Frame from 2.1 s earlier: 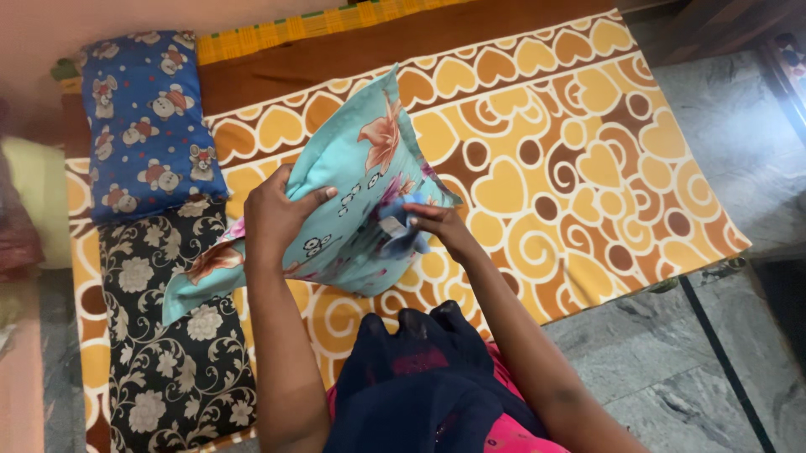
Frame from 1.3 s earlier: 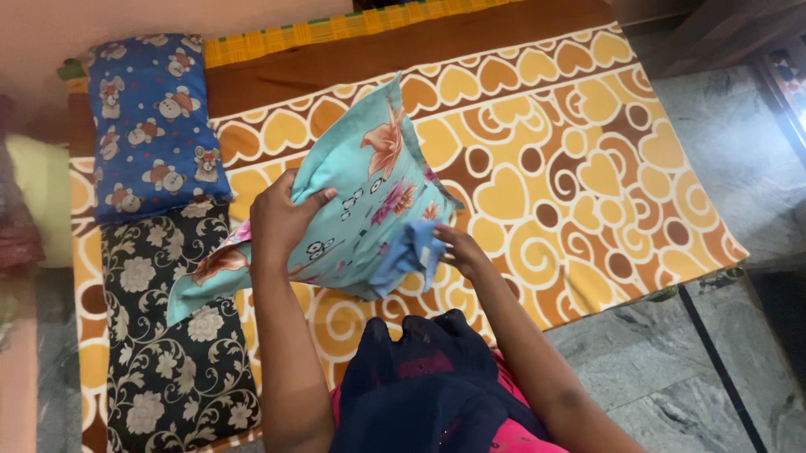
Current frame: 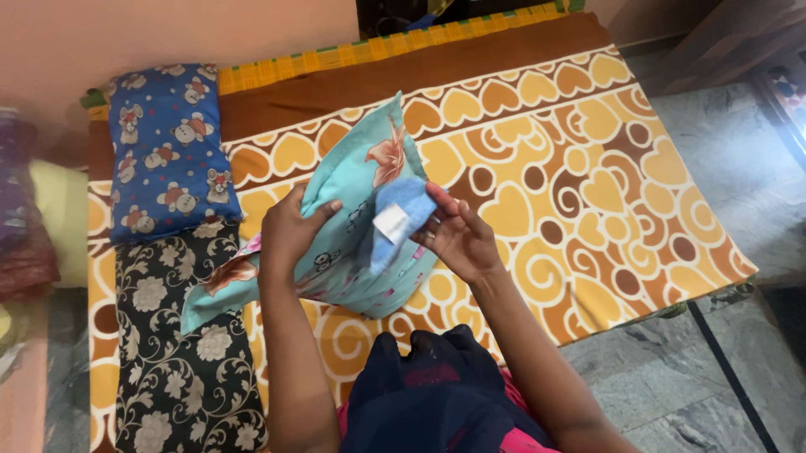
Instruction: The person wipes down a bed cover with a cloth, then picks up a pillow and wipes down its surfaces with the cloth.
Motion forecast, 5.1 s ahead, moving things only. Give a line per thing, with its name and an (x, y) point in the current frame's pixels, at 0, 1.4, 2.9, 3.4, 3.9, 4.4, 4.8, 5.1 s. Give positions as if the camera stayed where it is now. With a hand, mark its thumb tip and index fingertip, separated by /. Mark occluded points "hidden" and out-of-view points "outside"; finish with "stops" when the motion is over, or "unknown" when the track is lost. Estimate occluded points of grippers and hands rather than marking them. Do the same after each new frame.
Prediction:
turquoise floral pillow: (346, 224) (360, 209) (381, 223) (374, 223) (368, 220) (368, 218) stops
light blue cloth: (398, 220) (394, 219) (446, 218) (629, 195) (436, 231) (579, 160) (495, 284) (529, 137)
left hand: (340, 206)/(320, 190) (316, 256)/(301, 229) (341, 249)/(333, 250) (325, 245)/(319, 246) (314, 238)/(307, 246) (306, 223)/(299, 230) (310, 216)/(298, 230) (307, 211)/(298, 219)
right hand: (467, 201)/(427, 184) (396, 259)/(373, 230) (468, 212)/(468, 196) (634, 196)/(656, 189) (470, 276)/(485, 279) (510, 211)/(531, 193) (470, 264)/(488, 261) (488, 222)/(513, 200)

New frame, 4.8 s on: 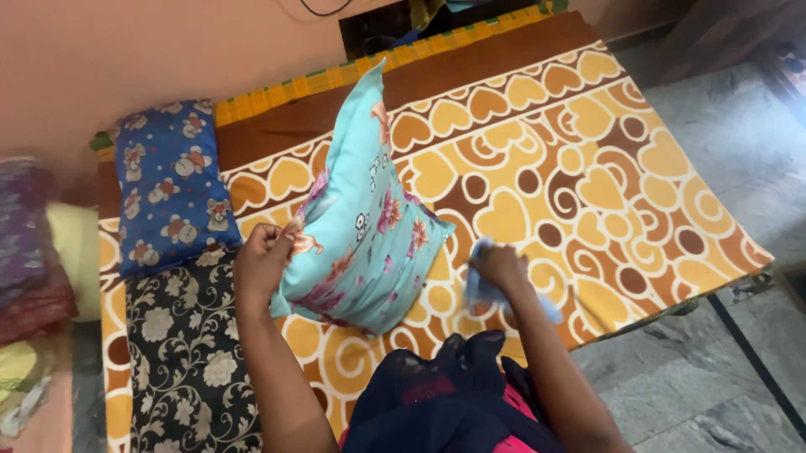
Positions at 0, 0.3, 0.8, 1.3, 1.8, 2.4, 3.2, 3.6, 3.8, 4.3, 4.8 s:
turquoise floral pillow: (356, 224) (358, 223) (343, 215) (331, 214) (336, 211) (337, 212) (344, 215) (342, 194) (356, 210) (363, 210) (365, 209)
light blue cloth: (491, 283) (506, 135) (463, 309) (490, 230) (488, 217) (392, 355) (418, 213) (417, 247) (546, 126) (399, 359) (531, 154)
left hand: (297, 229)/(288, 244) (294, 225)/(287, 234) (249, 226)/(260, 217) (278, 239)/(266, 228) (253, 235)/(270, 241) (275, 241)/(284, 231) (284, 236)/(302, 234) (286, 241)/(302, 232) (291, 243)/(309, 241) (291, 247)/(320, 240) (270, 243)/(314, 225)
right hand: (465, 265)/(483, 261) (474, 221)/(497, 198) (468, 297)/(461, 268) (536, 224)/(527, 228) (517, 214)/(513, 203) (432, 323)/(411, 296) (477, 252)/(462, 237) (478, 240)/(459, 218) (544, 184)/(545, 162) (452, 349)/(427, 324) (516, 225)/(501, 196)

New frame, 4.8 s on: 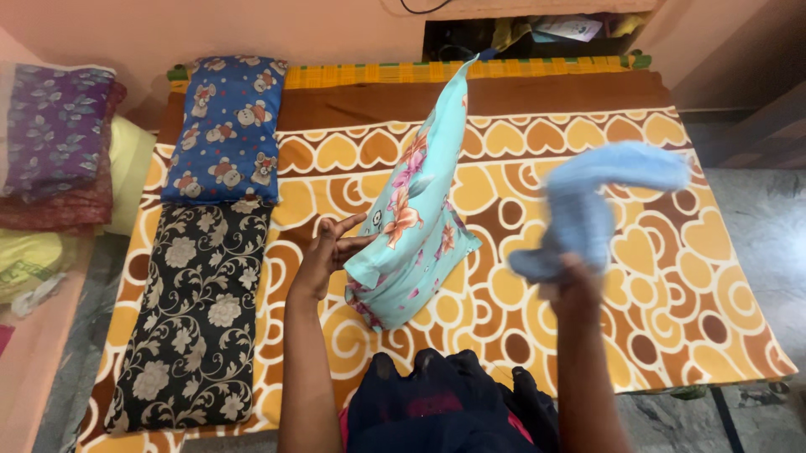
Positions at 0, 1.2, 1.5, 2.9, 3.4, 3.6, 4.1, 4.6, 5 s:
turquoise floral pillow: (412, 214) (412, 217) (410, 226) (418, 233) (406, 230) (386, 223) (377, 224) (372, 214) (374, 224)
light blue cloth: (586, 201) (449, 271) (479, 293) (748, 241) (432, 353) (453, 307) (683, 245) (422, 280) (544, 239)
left hand: (321, 220)/(360, 217) (390, 200)/(390, 208) (403, 212)/(384, 208) (410, 227)/(396, 209) (345, 212)/(369, 201) (315, 215)/(353, 202) (302, 204)/(342, 197) stops
right hand: (555, 266)/(545, 235) (484, 304)/(469, 285) (567, 266)/(541, 244) (765, 241)/(795, 219) (474, 334)/(462, 324) (494, 295)/(483, 283) (704, 251)/(703, 225) (456, 278)/(447, 259) (576, 241)/(572, 224)

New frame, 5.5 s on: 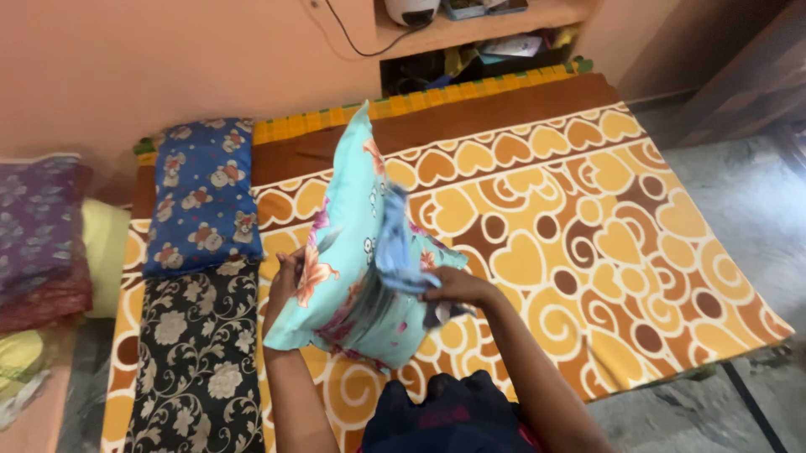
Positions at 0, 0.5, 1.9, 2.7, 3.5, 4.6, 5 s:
turquoise floral pillow: (350, 252) (354, 250) (357, 251) (352, 252) (340, 238) (357, 242) (358, 243)
light blue cloth: (401, 248) (492, 228) (463, 210) (490, 185) (440, 256) (450, 309) (522, 155)
left hand: (276, 251)/(319, 244) (270, 246)/(314, 243) (280, 249)/(311, 253) (278, 254)/(303, 253) (277, 265)/(285, 258) (298, 268)/(308, 272) (301, 266)/(309, 265)
right hand: (426, 293)/(425, 274) (511, 224)/(509, 224) (440, 268)/(436, 251) (481, 214)/(483, 208) (459, 253)/(455, 243) (474, 279)/(475, 279) (500, 203)/(501, 192)

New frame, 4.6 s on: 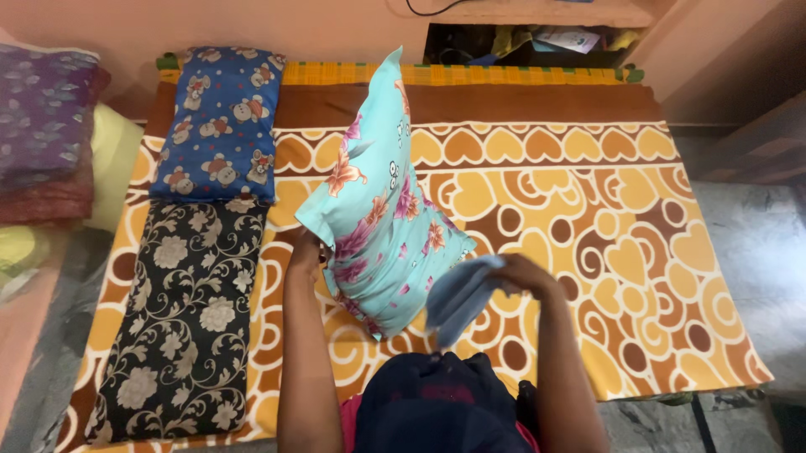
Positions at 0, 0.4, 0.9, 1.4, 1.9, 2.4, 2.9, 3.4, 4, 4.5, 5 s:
turquoise floral pillow: (382, 211) (381, 213) (376, 207) (373, 210) (371, 203) (372, 209) (368, 210) (368, 209) (363, 207) (376, 207) (403, 205)
light blue cloth: (461, 297) (575, 158) (446, 308) (464, 157) (410, 283) (524, 178) (428, 273) (578, 185) (442, 266) (546, 193) (423, 287)
left hand: (318, 225)/(328, 231) (321, 223)/(329, 224) (319, 226)/(326, 223) (315, 221)/(325, 219) (311, 222)/(317, 227) (310, 226)/(319, 227) (310, 228)/(316, 229) (307, 224)/(315, 230) (304, 227)/(312, 230) (311, 219)/(312, 206) (338, 204)/(342, 207)
right hand: (492, 273)/(492, 273) (541, 203)/(544, 192) (458, 278)/(462, 269) (457, 227)/(460, 195) (451, 278)/(450, 277) (479, 223)/(481, 218) (465, 307)/(464, 305) (520, 215)/(526, 205) (496, 282)/(491, 284) (502, 221)/(511, 208) (442, 320)/(447, 321)

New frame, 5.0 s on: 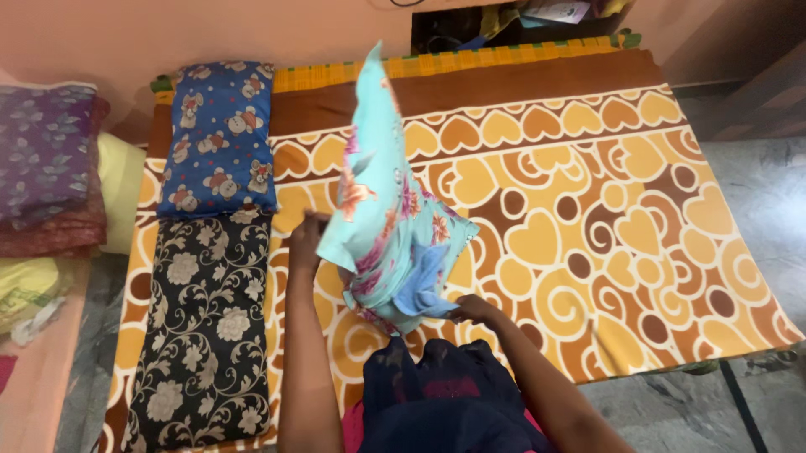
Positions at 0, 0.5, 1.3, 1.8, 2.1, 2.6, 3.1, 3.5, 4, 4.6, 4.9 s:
turquoise floral pillow: (388, 208) (389, 221) (331, 247) (290, 298) (292, 320) (292, 330) (286, 325) (290, 330) (283, 336) (303, 312) (319, 296)
light blue cloth: (422, 284) (492, 264) (400, 264) (474, 241) (365, 229) (316, 302) (415, 275) (305, 264) (255, 335) (400, 222) (274, 276)
left hand: (322, 217)/(328, 218) (383, 147)/(351, 136) (272, 258)/(256, 237) (230, 354)/(218, 339) (235, 373)/(226, 360) (238, 384)/(229, 372) (222, 372)/(196, 375) (231, 372)/(195, 382) (217, 386)/(194, 386) (240, 342)/(207, 356) (257, 325)/(227, 333)
right hand: (445, 316)/(451, 316) (535, 260)/(522, 260) (420, 294)/(425, 294) (485, 237)/(482, 237) (374, 264)/(370, 258) (360, 319)/(363, 321) (450, 265)/(449, 263) (329, 280)/(327, 274) (327, 323)/(328, 324) (408, 233)/(408, 231) (302, 289)/(302, 278)

